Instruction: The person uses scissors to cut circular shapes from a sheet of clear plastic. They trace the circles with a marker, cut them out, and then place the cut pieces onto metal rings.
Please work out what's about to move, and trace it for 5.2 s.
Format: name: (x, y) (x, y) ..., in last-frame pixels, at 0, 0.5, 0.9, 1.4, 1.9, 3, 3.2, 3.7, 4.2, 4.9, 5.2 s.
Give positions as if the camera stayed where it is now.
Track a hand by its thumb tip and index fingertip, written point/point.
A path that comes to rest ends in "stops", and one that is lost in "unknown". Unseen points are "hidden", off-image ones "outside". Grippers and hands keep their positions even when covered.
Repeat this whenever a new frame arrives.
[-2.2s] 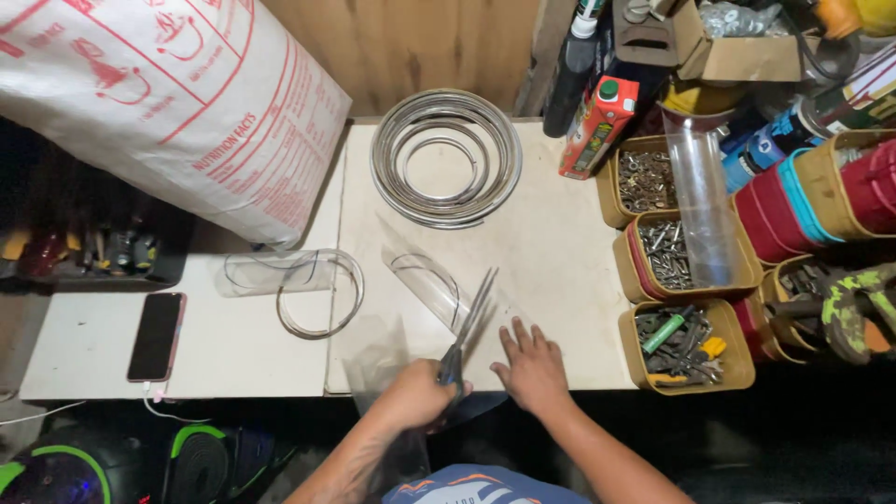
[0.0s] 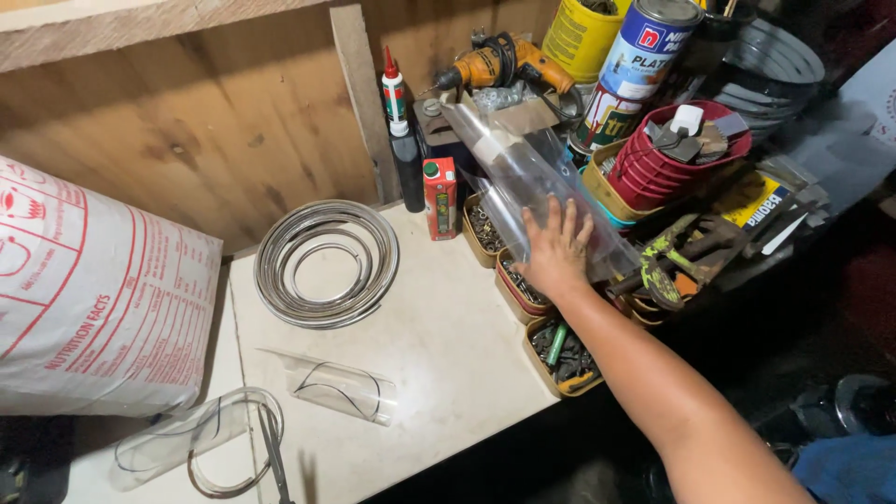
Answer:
large clear plastic sheet: (539, 189) (543, 196) (534, 201) (539, 210) stops
clear plastic piece with traced circle: (179, 440) (179, 440) (179, 440) (179, 440) (179, 440) (178, 435) (210, 401) (323, 408) (336, 405) (346, 399) (352, 393)
right hand: (518, 272)/(527, 215) (531, 250)/(535, 210) (516, 237)/(530, 196) (480, 277)/(480, 238) (412, 503)/(415, 479) outside/(354, 489) (337, 489)/(345, 479) (324, 406)/(331, 393) (345, 415)/(339, 391) (406, 396)/(398, 371) (419, 402)/(409, 364)

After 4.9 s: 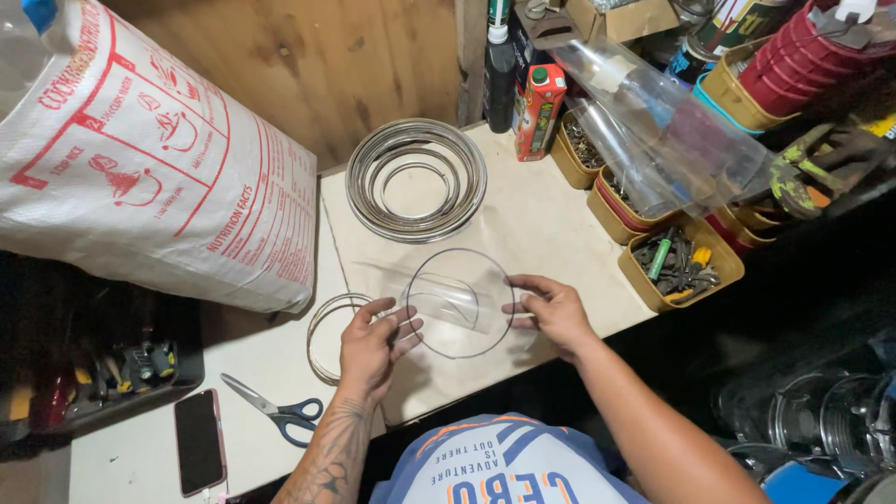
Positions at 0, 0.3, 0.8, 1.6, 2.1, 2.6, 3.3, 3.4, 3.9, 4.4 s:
black-handled scissors: (273, 410) (273, 410) (273, 410) (273, 410) (273, 410) (273, 410) (260, 402) (258, 401) (249, 395) (268, 413)
clear plastic piece with traced circle: (459, 302) (473, 293) (480, 291) (628, 331) (636, 344) (658, 352) (668, 407) (663, 396) (558, 295) (494, 259)
small bunch of metal rings: (344, 339) (344, 339) (344, 339) (332, 334) (337, 328) (353, 228) (412, 176) stops
left hand: (393, 320)/(391, 302) (392, 315)/(392, 299) (397, 323)/(392, 294) (377, 371)/(364, 360) (359, 357)/(360, 350) (366, 256)/(365, 240) (436, 225)/(425, 211) (426, 245)/(416, 229) (312, 398)/(295, 390) (313, 424)/(296, 428)
right hand: (522, 299)/(511, 277) (544, 301)/(531, 266) (558, 308)/(544, 265) (645, 355)/(646, 325) (662, 367)/(659, 337) (682, 377)/(681, 350) (683, 449)/(695, 421) (679, 435)/(688, 412) (559, 319)/(587, 279) (483, 306)/(520, 236)

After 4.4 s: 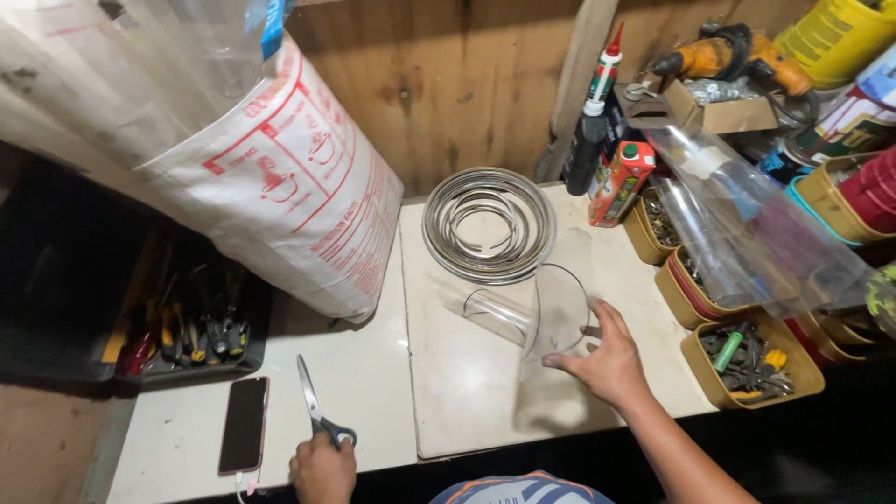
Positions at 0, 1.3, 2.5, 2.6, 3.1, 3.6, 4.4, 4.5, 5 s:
black-handled scissors: (316, 417) (511, 288) (473, 304) (476, 309) (507, 316) (510, 345) (529, 357) (531, 358) (551, 368)
clear plastic piece with traced circle: (560, 316) (525, 325) (542, 353) (548, 354) (562, 359) (592, 343) (615, 343) (618, 348) (621, 371)
left hand: (346, 440)/(329, 439) (535, 330)/(487, 315) (488, 334)/(471, 322) (491, 333)/(475, 328) (518, 334)/(505, 331) (519, 370)/(501, 363) (541, 381)/(521, 376) (541, 381)/(521, 378) (544, 406)/(525, 393)
right hand: (545, 360)/(591, 300) (521, 387)/(562, 319) (595, 371)/(587, 335) (614, 353)/(613, 333) (612, 380)/(607, 368) (662, 358)/(656, 337) (683, 361)/(691, 378) (690, 372)/(676, 364) (648, 418)/(702, 355)

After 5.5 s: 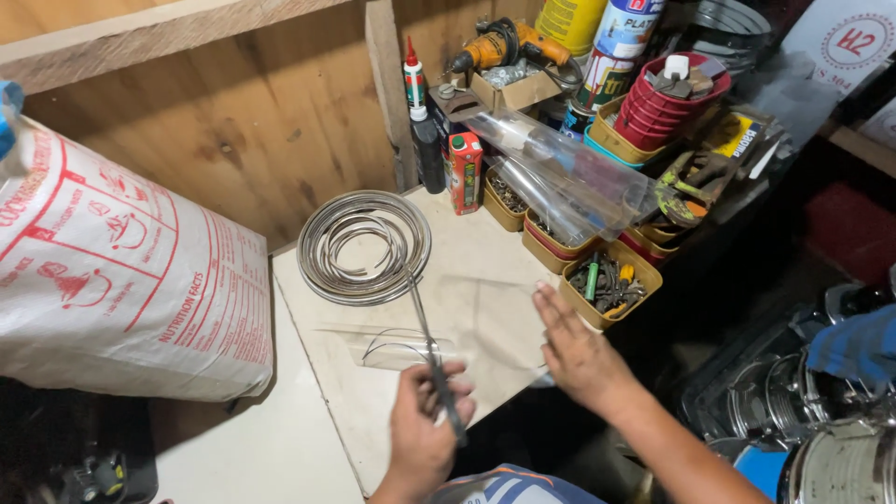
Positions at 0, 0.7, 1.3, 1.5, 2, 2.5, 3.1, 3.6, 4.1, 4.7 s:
black-handled scissors: (431, 356) (457, 349) (436, 374) (436, 381) (437, 385) (433, 384) (431, 386) (427, 386) (423, 380) (412, 368)
clear plastic piece with traced circle: (504, 325) (513, 310) (517, 325) (522, 335) (527, 340) (524, 341) (520, 342) (521, 340) (516, 340) (506, 324)
left hand: (472, 401)/(445, 372) (476, 390)/(455, 387) (450, 413)/(433, 411) (449, 424)/(433, 419) (447, 425)/(436, 422) (441, 426)/(428, 427) (437, 431)/(424, 429) (431, 431)/(418, 429) (431, 422)/(418, 418) (417, 409)/(407, 403)
right hand: (545, 344)/(537, 295) (545, 339)/(575, 270) (561, 346)/(580, 276) (567, 355)/(580, 282) (572, 357)/(584, 284) (570, 356)/(576, 283) (562, 357)/(568, 283) (570, 360)/(563, 283) (579, 353)/(548, 284) (554, 316)/(518, 264)

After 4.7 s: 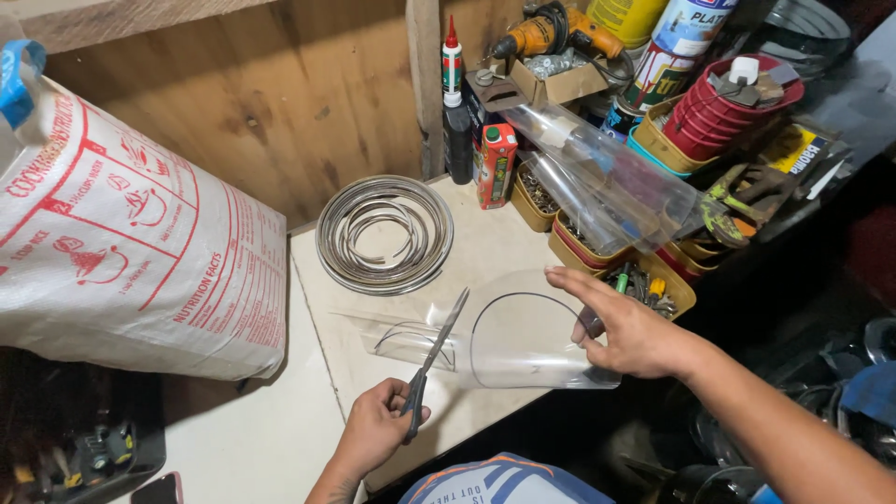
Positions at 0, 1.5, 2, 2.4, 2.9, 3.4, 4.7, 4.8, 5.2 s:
black-handled scissors: (424, 370) (386, 309) (391, 322) (398, 324) (409, 337) (403, 352) (414, 368) (414, 376) (419, 385)
clear plastic piece with traced circle: (529, 339) (472, 299) (476, 297) (474, 290) (493, 314) (527, 342) (535, 357) (543, 363) (550, 372)
left hand: (426, 413)/(416, 406) (419, 325)/(412, 326) (426, 339)/(417, 343) (434, 345)/(432, 352) (440, 359)/(421, 360) (429, 387)/(406, 377) (418, 422)/(398, 390) (413, 432)/(396, 402) (412, 437)/(400, 414)
right hand: (582, 335)/(549, 277) (535, 306)/(565, 275) (557, 310)/(574, 315) (537, 311)/(539, 287) (531, 329)/(546, 264) (573, 350)/(532, 282) (581, 356)/(549, 284) (595, 356)/(551, 285) (606, 366)/(545, 291)

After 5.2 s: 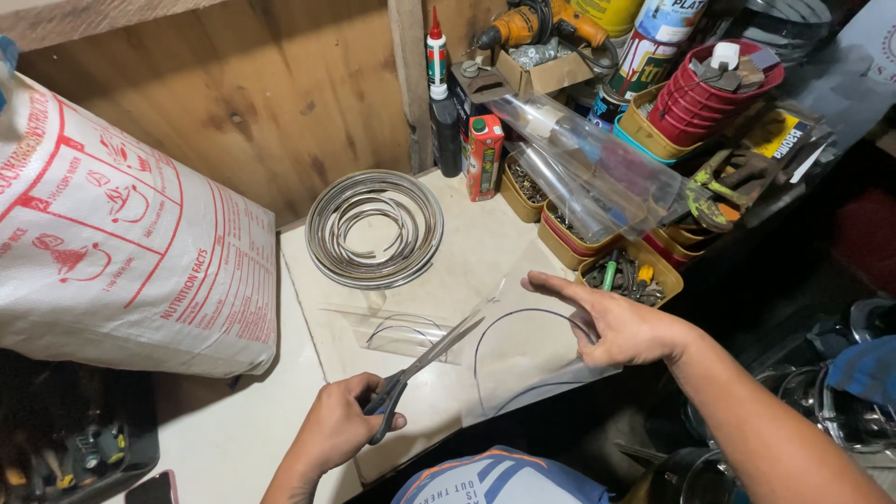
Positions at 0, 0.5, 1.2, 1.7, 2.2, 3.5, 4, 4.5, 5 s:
black-handled scissors: (407, 374) (410, 379) (410, 382) (410, 382) (413, 379) (428, 366) (431, 360) (417, 363) (398, 364)
clear plastic piece with traced circle: (535, 356) (536, 349) (548, 365) (546, 369) (548, 367) (545, 375) (544, 373) (518, 368) (481, 349)
left hand: (401, 425)/(389, 403) (408, 429)/(390, 415) (405, 437)/(390, 419) (405, 434)/(386, 420) (407, 431)/(387, 416) (421, 416)/(400, 402) (422, 412)/(401, 395) (412, 413)/(392, 399) (403, 408)/(382, 399)
right hand: (590, 348)/(529, 277) (576, 330)/(534, 300) (617, 360)/(550, 284) (613, 365)/(545, 286) (616, 356)/(546, 288) (603, 351)/(544, 339) (596, 347)/(551, 336) (560, 333)/(522, 331) (509, 314)/(480, 316)

